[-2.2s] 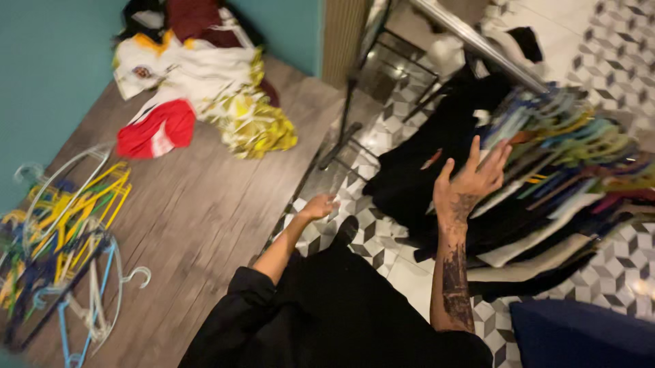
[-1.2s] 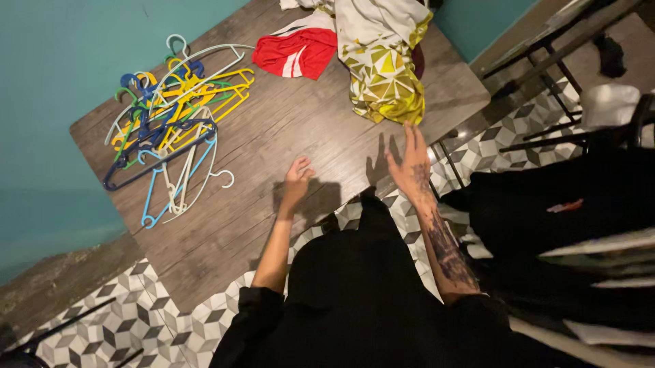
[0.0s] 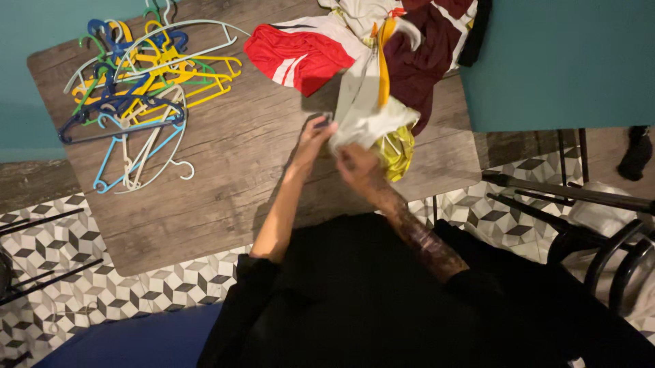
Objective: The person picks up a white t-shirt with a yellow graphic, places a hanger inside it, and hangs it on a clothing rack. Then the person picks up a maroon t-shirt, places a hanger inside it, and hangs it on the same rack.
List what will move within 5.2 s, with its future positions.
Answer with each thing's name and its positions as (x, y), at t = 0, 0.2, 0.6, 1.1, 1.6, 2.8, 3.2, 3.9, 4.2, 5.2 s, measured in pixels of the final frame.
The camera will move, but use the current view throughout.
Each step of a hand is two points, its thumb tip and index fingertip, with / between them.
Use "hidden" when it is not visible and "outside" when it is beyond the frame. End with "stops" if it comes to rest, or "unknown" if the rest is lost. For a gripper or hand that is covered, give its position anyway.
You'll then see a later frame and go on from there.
white t-shirt with yellow graphic: (374, 118) (369, 131) (341, 151) (287, 195) (272, 197) (245, 234) (261, 233) (268, 201) (264, 204) (274, 188)
maroon t-shirt: (422, 59) (422, 59) (422, 59) (362, 131) (413, 113) stops
navy blue hanger: (121, 118) (121, 118) (121, 118) (121, 118) (121, 118) (121, 118) (121, 118) (121, 118) (121, 118) (218, 154)
left hand: (333, 127)/(326, 117) (338, 142)/(339, 132) (313, 175)/(313, 166) (217, 200)/(225, 198) (207, 200)/(218, 199) (222, 214)/(200, 188) (229, 195)/(206, 174) (215, 168)/(197, 151) (187, 137)/(171, 118) (249, 165)/(249, 161)
right hand: (339, 157)/(341, 150) (319, 185)/(322, 178) (361, 120)/(386, 95) (396, 87)/(411, 71) (302, 172)/(307, 149) (254, 223)/(246, 204) (264, 192)/(264, 173) (271, 213)/(265, 184) (276, 216)/(265, 184) (293, 187)/(309, 157)

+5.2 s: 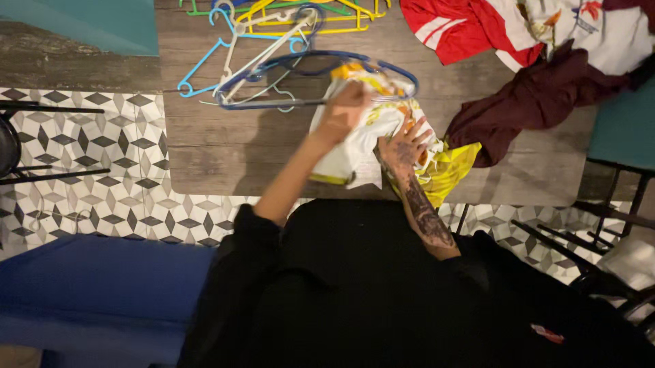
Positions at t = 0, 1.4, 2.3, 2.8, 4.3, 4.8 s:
white t-shirt with yellow graphic: (381, 133) (389, 143) (374, 156) (383, 171) (357, 160) (358, 153)
navy blue hanger: (317, 77) (341, 116) stops
left hand: (368, 98)/(368, 95) (333, 132)/(342, 108) (374, 197)/(370, 171) (334, 213)/(344, 200) (331, 149)/(316, 122) (332, 149)/(319, 121)
right hand: (377, 140)/(409, 112) (472, 157)/(493, 155) (439, 182)/(442, 184) (468, 192)/(470, 191) (435, 133)/(440, 128) (408, 117)/(410, 115)

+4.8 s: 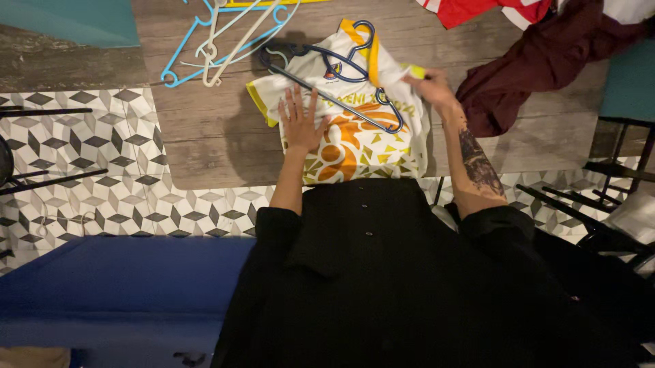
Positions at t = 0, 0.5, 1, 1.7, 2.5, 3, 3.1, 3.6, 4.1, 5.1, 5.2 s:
white t-shirt with yellow graphic: (356, 118) (366, 113) (370, 114) (360, 109) (356, 104) (356, 106) (355, 103) (355, 106) (352, 103) (358, 95) (357, 93)
navy blue hanger: (336, 84) (336, 84) (336, 84) (336, 84) (340, 73) (363, 90) (360, 92) (356, 104) stops
left hand: (330, 116)/(314, 88) (330, 116)/(314, 88) (329, 120)/(313, 92) (329, 117)/(313, 90) (329, 116)/(303, 92) (287, 106)/(270, 77) (272, 102)/(268, 75) (273, 85)/(265, 78) (243, 75)/(230, 56) (316, 47)/(306, 26) (316, 82)/(301, 58)
right hand: (405, 77)/(406, 75) (470, 49)/(491, 39) (501, 50)/(507, 47) (373, 72)/(393, 37) (376, 68)/(373, 56) (403, 79)/(399, 72) (398, 81)/(395, 75) (425, 80)/(452, 53) (428, 74)/(465, 42) (398, 61)/(428, 34) (403, 64)/(433, 34)

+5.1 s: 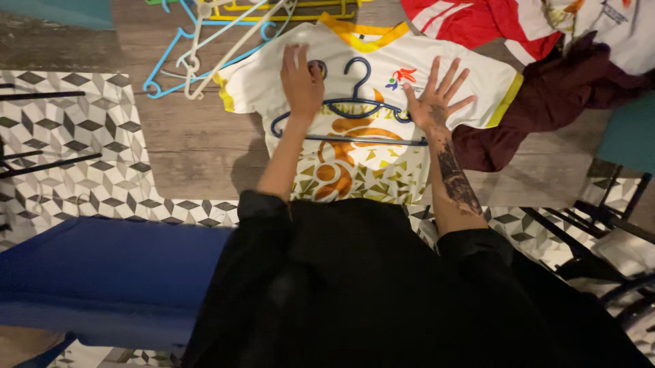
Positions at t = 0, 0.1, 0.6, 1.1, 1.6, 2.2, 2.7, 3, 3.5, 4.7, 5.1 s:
white t-shirt with yellow graphic: (356, 121) (355, 119) (350, 125) (354, 129) (357, 138) (355, 139) (353, 145) (349, 149) (359, 129) stops
navy blue hanger: (353, 120) (353, 120) (353, 120) (353, 120) (353, 120) (353, 120) (353, 120) (353, 120) (353, 120) (355, 134) (360, 142)
left hand: (315, 64)/(305, 42) (312, 104)/(296, 78) (290, 172)/(275, 168) (288, 189)/(277, 194) (293, 204)/(285, 200) (265, 211)/(262, 211) (266, 214)/(264, 216) (254, 206)/(236, 200) (270, 141)/(253, 121) (340, 86)/(343, 59) (330, 83)/(342, 64)
right hand: (403, 86)/(440, 59) (409, 90)/(444, 60) (408, 191)/(429, 184) (424, 199)/(426, 197) (424, 215)/(432, 204) (429, 223)/(440, 216) (433, 228)/(441, 224) (414, 212)/(437, 196) (401, 198)/(436, 175) (380, 133)/(376, 116) (368, 138)/(365, 131)

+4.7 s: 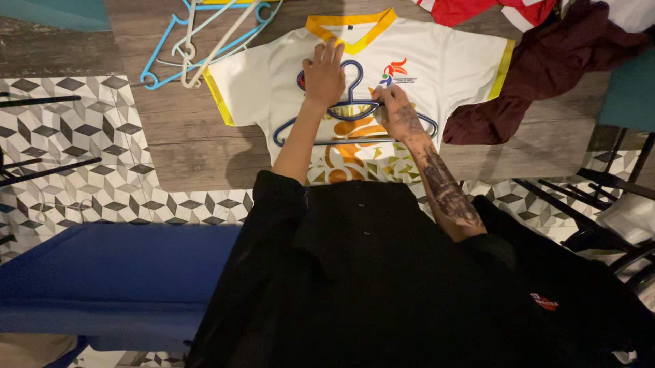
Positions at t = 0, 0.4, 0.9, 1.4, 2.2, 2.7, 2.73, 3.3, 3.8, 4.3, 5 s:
white t-shirt with yellow graphic: (356, 112) (360, 112) (361, 117) (359, 123) (349, 122) (346, 121) (346, 121) (347, 122) (352, 132) (355, 129) (356, 122)
navy blue hanger: (355, 121) (361, 127) (431, 84) (419, 38) outside (321, 12) (319, 13) (340, 38) (328, 37) (366, 50) (393, 45)
left hand: (339, 71)/(340, 44) (329, 70)/(339, 50) (331, 62)/(337, 51) (331, 68)/(336, 58) (359, 70)/(359, 62) (354, 66)/(356, 59) (354, 66)/(356, 59) (361, 69)/(364, 65) (384, 89)/(388, 83) (358, 91)/(350, 73) (306, 82)/(312, 70)
right hand: (381, 113)/(376, 96) (370, 117)/(367, 111) (439, 91)/(440, 81) (442, 41)/(447, 35) outside outside/(337, 3) (339, 1)/(339, 7) (359, 38)/(358, 28) (345, 40)/(343, 29) (381, 52)/(378, 46) (417, 47)/(415, 45)

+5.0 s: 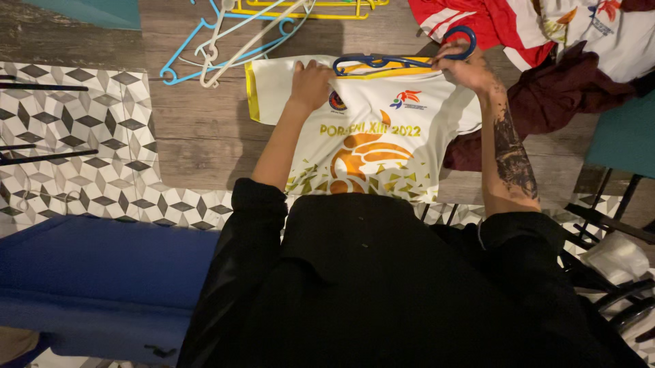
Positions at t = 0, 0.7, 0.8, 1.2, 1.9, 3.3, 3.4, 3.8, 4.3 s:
navy blue hanger: (414, 63) (393, 59) (378, 59) (369, 55) (372, 62) (379, 53) stops
left hand: (326, 88)/(333, 78) (340, 70)/(346, 63) (343, 70)/(348, 62) (361, 67)/(358, 61) (359, 65)/(358, 62) (324, 66)/(324, 48) (339, 80)/(342, 59) (342, 76)/(343, 51) (339, 58)/(328, 43)
right hand: (438, 68)/(436, 66) (403, 54)/(411, 40) (388, 49)/(400, 40) (381, 52)/(390, 33) (483, 77)/(487, 74) (484, 97)/(515, 84) (452, 100)/(484, 78) (431, 109)/(466, 89) (432, 105)/(467, 84)

